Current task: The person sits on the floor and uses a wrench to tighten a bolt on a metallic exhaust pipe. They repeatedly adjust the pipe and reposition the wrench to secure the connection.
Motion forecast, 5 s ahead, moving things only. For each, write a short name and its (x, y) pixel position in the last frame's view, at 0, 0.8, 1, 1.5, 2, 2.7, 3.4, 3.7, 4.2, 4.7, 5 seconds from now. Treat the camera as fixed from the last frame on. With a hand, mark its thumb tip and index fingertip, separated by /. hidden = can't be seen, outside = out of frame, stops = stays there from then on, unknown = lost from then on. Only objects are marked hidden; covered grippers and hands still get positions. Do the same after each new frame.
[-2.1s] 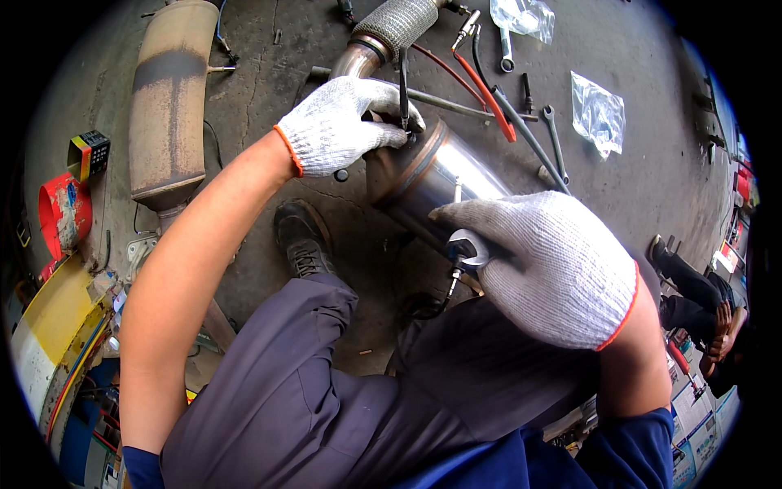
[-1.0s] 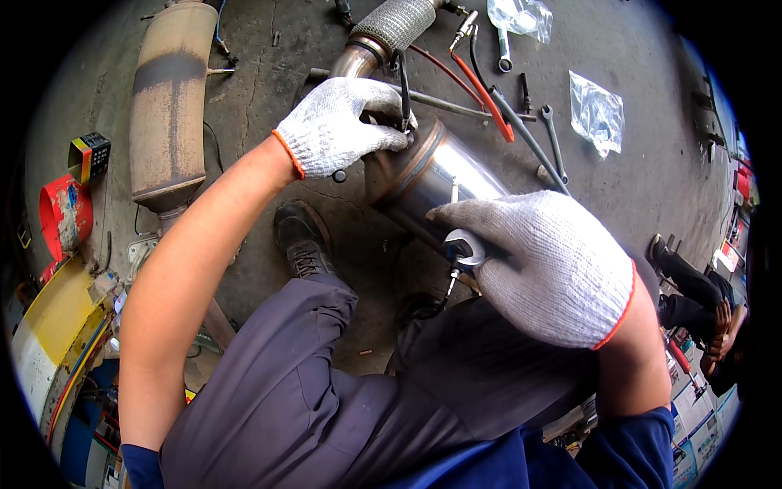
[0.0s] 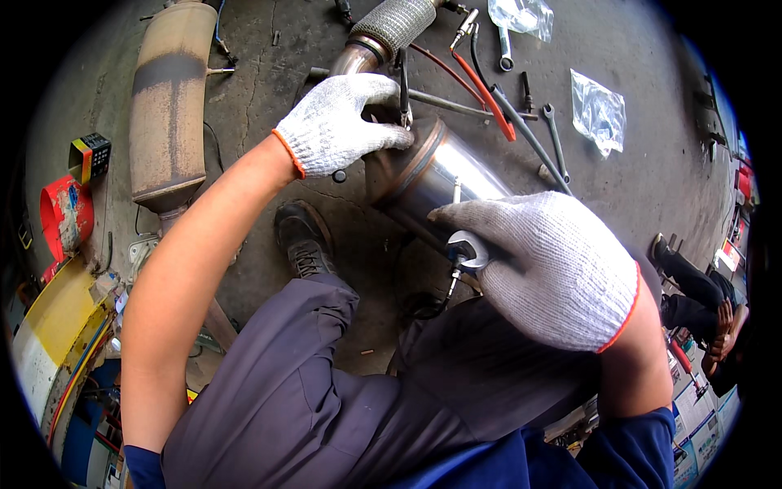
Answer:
threaded sensor with black cable: (404, 99) (403, 99) (402, 99) (403, 97) (405, 98) (405, 94) (405, 91) (406, 91) (415, 91) (415, 119) (424, 119)
left hand: (404, 140)/(401, 115) (400, 135)/(396, 118) (403, 137)/(398, 121) (398, 137)/(399, 123) (400, 144)/(401, 117) (401, 125)/(398, 112) (403, 123)/(396, 109) (402, 126)/(402, 112) (404, 123)/(401, 97) (393, 114)/(405, 103) (403, 131)/(405, 106)

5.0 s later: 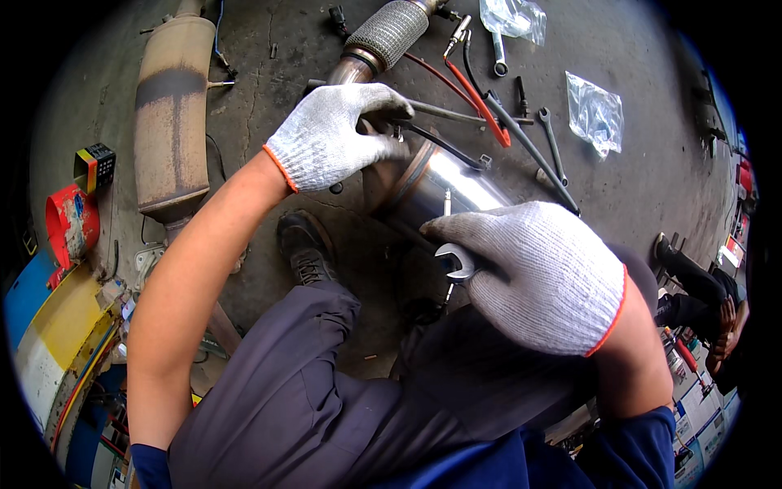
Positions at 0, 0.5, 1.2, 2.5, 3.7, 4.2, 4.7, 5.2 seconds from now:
silver combination wrench: (464, 262) (463, 267) (454, 274) (442, 315) hidden (442, 126) (477, 67) (449, 59)
shiny steel exhaust pipe with canister: (433, 186) (433, 186) (433, 186) (427, 187) (444, 201) stops
threaded sensor with black cable: (418, 130) (420, 130) (421, 130) (434, 121) (375, 155) stops
left hand: (397, 142)/(398, 117) (400, 145)/(396, 122) (406, 149)/(371, 134) (406, 120)/(410, 104) (360, 190)/(344, 125) (390, 174)/(379, 133) (381, 176)/(383, 137) (379, 173)/(384, 134)
right hand: (489, 267)/(443, 230) (484, 272)/(441, 235) (462, 280)/(436, 249) (453, 320)/(425, 290) outside (454, 124)/(453, 118) (416, 125)/(394, 118) (403, 121)/(390, 115)

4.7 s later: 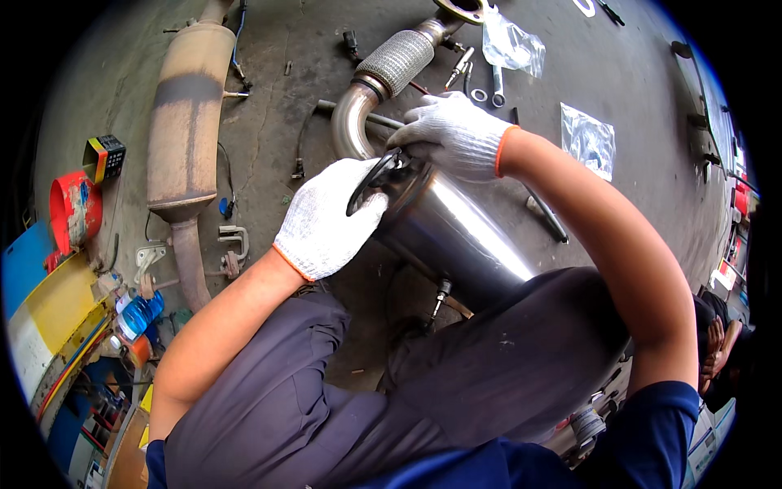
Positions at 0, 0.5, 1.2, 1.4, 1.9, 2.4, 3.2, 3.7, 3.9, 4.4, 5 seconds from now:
silver combination wrench: (474, 99) (450, 90) (447, 89) (447, 89) (425, 86) (448, 94) (481, 115) (495, 130) (497, 132) (499, 136) (499, 208)
left hand: (379, 197)/(384, 161) (378, 194)/(385, 158) (376, 198)/(384, 158) (376, 197)/(384, 158) (376, 196)/(382, 162) (376, 194)/(384, 158) (376, 195)/(387, 158) (377, 196)/(386, 157) (376, 196)/(385, 157) (377, 197)/(386, 156) (365, 141)/(377, 133)
right hand: (415, 151)/(395, 143) (403, 147)/(392, 140) (398, 148)/(390, 140) (400, 144)/(390, 135) (395, 150)/(378, 142) (394, 147)/(383, 142) (399, 148)/(387, 138) (403, 150)/(392, 140) (404, 151)/(396, 141) (405, 151)/(397, 142) (477, 160)/(475, 147)

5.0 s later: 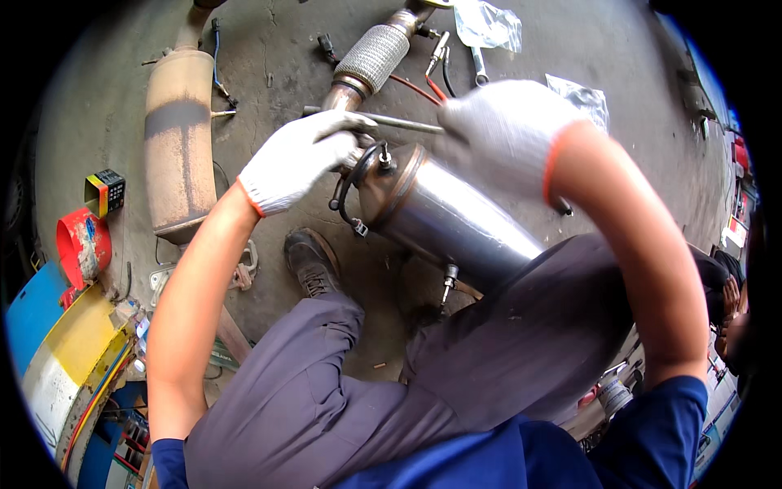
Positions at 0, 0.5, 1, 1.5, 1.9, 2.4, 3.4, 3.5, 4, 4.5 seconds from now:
silver combination wrench: (495, 189) (496, 260) (481, 275) (482, 276) (483, 276) (535, 199) (430, 72) (418, 72) (392, 78) (403, 73)
threaded sensor with black cable: (358, 166) (365, 168) (365, 170) (355, 170) (340, 141) (346, 146) (376, 148) stops
left hand: (353, 141)/(365, 131) (385, 150)/(386, 140) (383, 148)/(384, 139) (381, 180)/(376, 135) (250, 154)/(304, 156) (265, 183)/(255, 165) (382, 162)/(374, 157) stops
right hand: (465, 145)/(463, 132) (403, 332)/(413, 310) (417, 357)/(415, 330) (414, 358)/(416, 331) (416, 360)/(420, 333) (446, 268)/(444, 252) (410, 133)/(387, 130) (402, 134)/(381, 132) (389, 129)/(374, 134) (383, 128)/(376, 135)

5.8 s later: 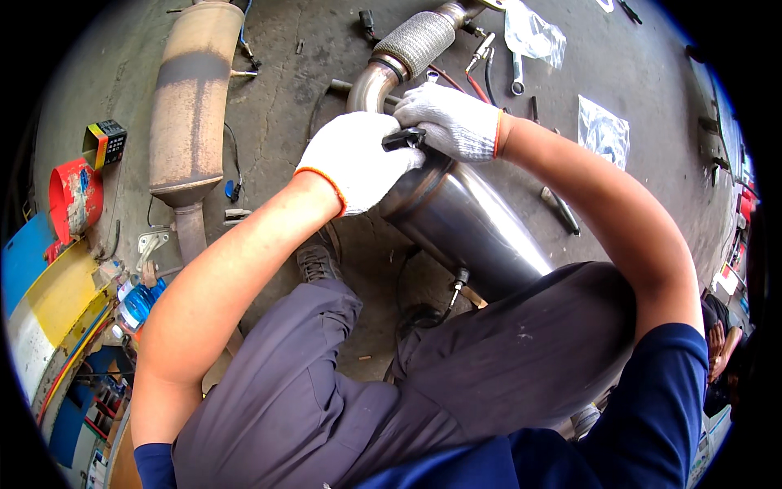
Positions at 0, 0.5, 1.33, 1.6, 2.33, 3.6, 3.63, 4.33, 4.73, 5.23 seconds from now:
silver combination wrench: (431, 81) (435, 82) (453, 85) (457, 87) (470, 92) (498, 39) (505, 35) (475, 229) (443, 334) (444, 336)
threaded sensor with black cable: (400, 138) (401, 138) (401, 139) (402, 139) (400, 140) (410, 125) (411, 126) (408, 154) (407, 141) (400, 142)
left hand: (415, 156)/(393, 150) (415, 154)/(397, 145) (413, 153)/(399, 150) (411, 154)/(401, 150) (411, 154)/(400, 152) (417, 141)/(411, 125) (418, 141)/(412, 127) (415, 143)/(405, 132) stops
right hand: (417, 128)/(397, 126) (411, 126)/(388, 124) (406, 128)/(389, 122) (407, 129)/(391, 122) (411, 128)/(394, 123) (470, 63)/(449, 68) (490, 53)/(460, 61) (325, 360)/(325, 357) (319, 377)/(328, 364) (325, 394)/(341, 386)

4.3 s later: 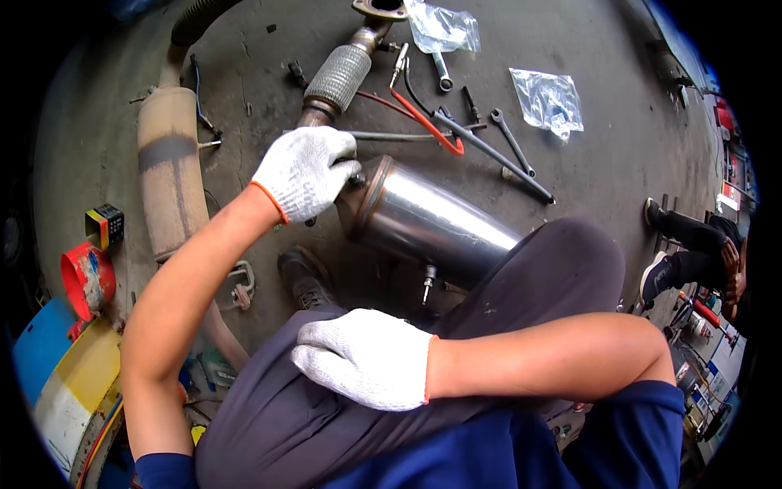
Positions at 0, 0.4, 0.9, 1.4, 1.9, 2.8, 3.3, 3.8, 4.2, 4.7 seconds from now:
silver combination wrench: (406, 220) (412, 320) (413, 321) (411, 308) (408, 312) (413, 331) (419, 329) (426, 318) (470, 300) hidden
threaded sensor with black cable: (353, 174) (352, 162) (347, 165) (353, 171) (355, 168) (354, 172) (327, 158) (326, 162) (330, 160) (321, 156)
left hand: (353, 163)/(343, 156) (351, 174)/(349, 159) (348, 173)/(346, 160) (350, 165)/(343, 157) (351, 162)/(340, 158) (351, 160)/(341, 151) (313, 171)/(314, 152) (297, 184)/(295, 174) (320, 181)/(320, 164) (302, 182)/(294, 161)
right hand: (301, 355)/(312, 358) (304, 372)/(319, 366) (309, 384)/(331, 382) (302, 378)/(319, 369) (303, 387)/(320, 374) (323, 415)/(345, 401) (335, 413)/(357, 404) (344, 408)/(372, 391) (346, 361)/(381, 338) (383, 272)/(416, 256)

